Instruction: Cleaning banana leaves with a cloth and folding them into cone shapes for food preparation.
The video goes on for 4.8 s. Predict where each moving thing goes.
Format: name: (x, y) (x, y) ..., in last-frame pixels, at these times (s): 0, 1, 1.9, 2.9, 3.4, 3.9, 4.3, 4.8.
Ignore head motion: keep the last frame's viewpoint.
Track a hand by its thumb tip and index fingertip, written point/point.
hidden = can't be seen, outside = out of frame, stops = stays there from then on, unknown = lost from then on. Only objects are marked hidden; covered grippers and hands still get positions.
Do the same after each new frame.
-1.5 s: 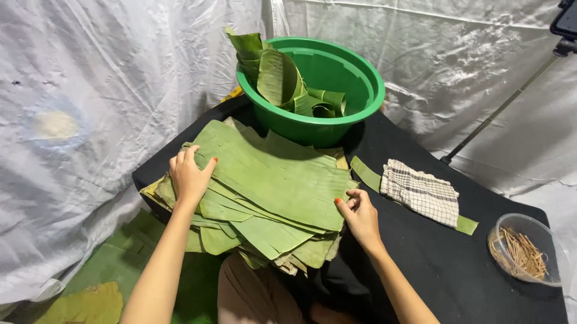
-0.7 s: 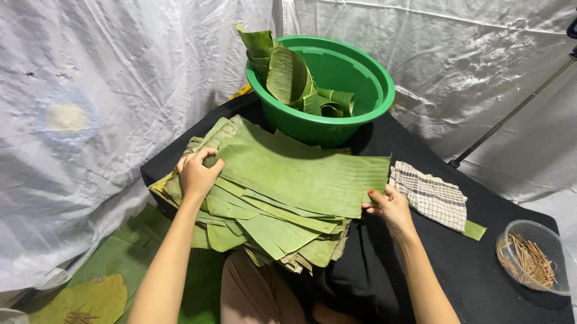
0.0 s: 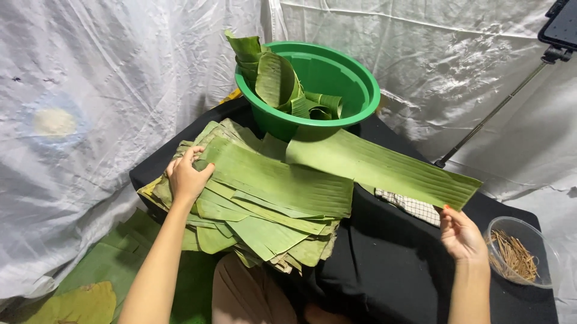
long rectangular banana leaf: (383, 167) (282, 183) (268, 177) (232, 175) stops
square banana leaf with brown spot: (293, 155) (293, 155) (293, 155) (293, 159) (300, 144) (281, 200) (286, 205) (429, 251)
left hand: (210, 166)/(203, 151) (217, 164)/(209, 162) (199, 159)/(190, 142) (215, 165)/(203, 144) (211, 164)/(205, 147) (220, 159)/(218, 163) (246, 204)/(233, 200) (362, 234)/(358, 222)
right hand: (450, 211)/(451, 209) (359, 204)/(360, 199) (334, 205)/(341, 198) (332, 161)/(328, 159) (369, 121)/(372, 115) (323, 195)/(331, 183) (310, 209)/(317, 191) (451, 253)/(456, 233)

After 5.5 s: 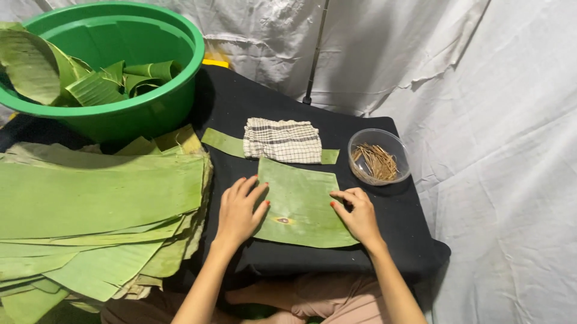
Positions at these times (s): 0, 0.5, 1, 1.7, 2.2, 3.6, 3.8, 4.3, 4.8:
square banana leaf with brown spot: (300, 204) (287, 201) (287, 201) (287, 201) (287, 201) (287, 201) (287, 201) (287, 201) (297, 209)
white checkered cloth: (282, 141) (282, 141) (336, 119) (319, 187) (293, 201) (327, 199) (322, 169) (293, 139) (300, 141)
left hand: (267, 202)/(266, 187) (267, 202)/(268, 188) (255, 200)/(263, 179) (257, 205)/(252, 170) (257, 206)/(253, 173) (259, 208)/(251, 172) (259, 208)/(251, 173) (266, 209)/(249, 172) (267, 201)/(255, 171)
right hand: (332, 205)/(330, 194) (280, 164)/(278, 139) (348, 131)/(351, 118) (303, 183)/(311, 167) (269, 203)/(279, 184) (313, 197)/(317, 182) (332, 165)/(325, 170) (300, 158)/(294, 146) (333, 197)/(344, 175)

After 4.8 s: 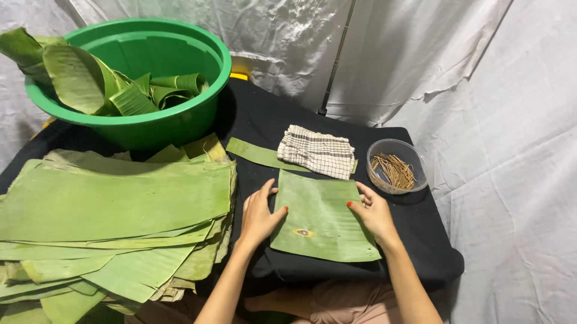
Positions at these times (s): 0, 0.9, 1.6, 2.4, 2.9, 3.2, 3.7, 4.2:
square banana leaf with brown spot: (320, 216) (304, 212) (304, 212) (304, 212) (304, 212) (304, 212) (304, 212) (314, 209)
white checkered cloth: (316, 151) (316, 151) (314, 121) (334, 195) (330, 196) (318, 194) (302, 134) (308, 148)
left hand: (285, 210)/(272, 181) (274, 211)/(281, 195) (280, 212)/(279, 194) (277, 217)/(279, 195) (277, 215)/(279, 194) (275, 218)/(277, 196) (274, 217)/(277, 194) (285, 215)/(273, 193)
right hand: (348, 206)/(357, 184) (354, 206)/(337, 200) (331, 134)/(331, 120) (311, 207)/(319, 184) (306, 203)/(318, 181) (297, 201)/(302, 180) (292, 148)/(289, 129) (351, 208)/(361, 196)

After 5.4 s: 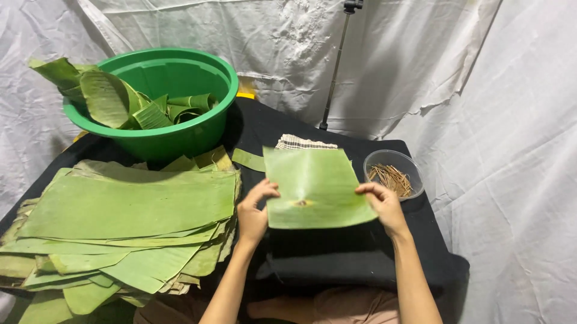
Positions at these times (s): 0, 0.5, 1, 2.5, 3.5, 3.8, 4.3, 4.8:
square banana leaf with brown spot: (314, 189) (314, 211) (315, 204) (305, 192) (305, 189) (299, 198) (294, 184) (294, 184)
left hand: (277, 200)/(280, 197) (288, 245)/(294, 235) (289, 193)/(293, 199) (305, 201)/(302, 194) (275, 210)/(291, 211) (270, 207)/(273, 194) (269, 224)/(279, 205) (122, 200)/(113, 178)
right hand: (366, 194)/(357, 187) (349, 204)/(349, 196) (341, 208)/(335, 203) (335, 206)/(335, 187) (334, 215)/(336, 187) (341, 204)/(342, 191) (351, 223)/(349, 217) (229, 194)/(232, 196)

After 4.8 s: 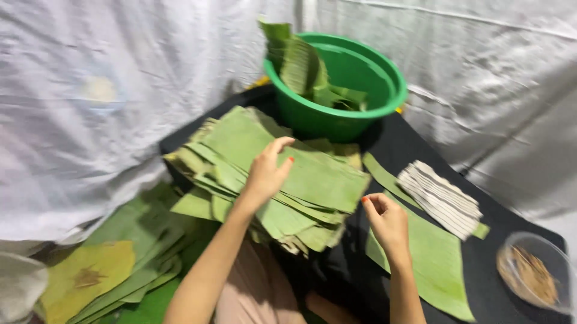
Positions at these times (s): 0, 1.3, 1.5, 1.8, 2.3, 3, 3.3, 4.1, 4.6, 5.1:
long rectangular banana leaf: (293, 167) (415, 219) (450, 266) (459, 281) (456, 261) stops
white checkered cloth: (439, 198) (439, 198) (439, 198) (439, 198) (439, 198) (493, 223) (404, 246) (411, 248) (490, 310) (457, 202)
left hand: (288, 162)/(291, 141) (330, 165)/(332, 154) (363, 203)/(366, 190) (371, 219)/(371, 214) (378, 239)/(382, 222) (372, 227)/(370, 206) (381, 223)/(368, 199) (378, 243)/(373, 228) (376, 240)/(375, 217) (377, 241)/(375, 217)
right hand: (366, 202)/(365, 205) (496, 275)/(503, 268) (509, 320)/(504, 309) outside/(503, 318) (451, 235)/(450, 224) (491, 241)/(498, 245) (375, 241)/(384, 221) (382, 239)/(389, 223) (473, 295)/(477, 285) (437, 220)/(438, 206)

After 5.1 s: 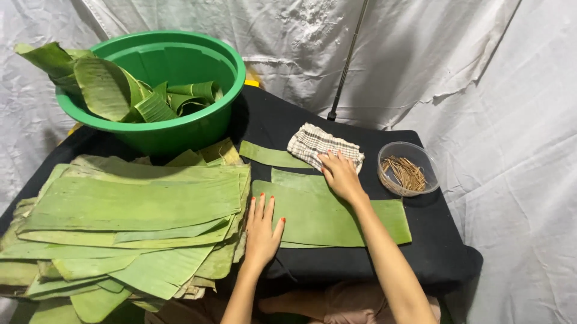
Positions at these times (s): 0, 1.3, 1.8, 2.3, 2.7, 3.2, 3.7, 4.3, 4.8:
long rectangular banana leaf: (326, 218) (345, 202) (333, 219) (333, 219) (333, 219) (333, 219) (333, 219) (333, 219) (327, 220)
white checkered cloth: (325, 148) (325, 153) (325, 153) (324, 140) (305, 210) (384, 216) (336, 208) (333, 133) (328, 144)
left hand: (283, 220)/(272, 199) (279, 204)/(277, 206) (272, 208)/(265, 187) (269, 211)/(263, 185) (266, 216)/(261, 184) (268, 211)/(260, 185) (269, 212)/(259, 184) (265, 208)/(249, 187) (264, 212)/(250, 184)
right hand: (323, 170)/(317, 157) (389, 215)/(384, 213) (344, 202)/(342, 185) (347, 151)/(343, 143) (278, 234)/(276, 206) (358, 220)/(360, 199) (314, 220)/(312, 200) (332, 151)/(328, 130) (355, 228)/(358, 198)

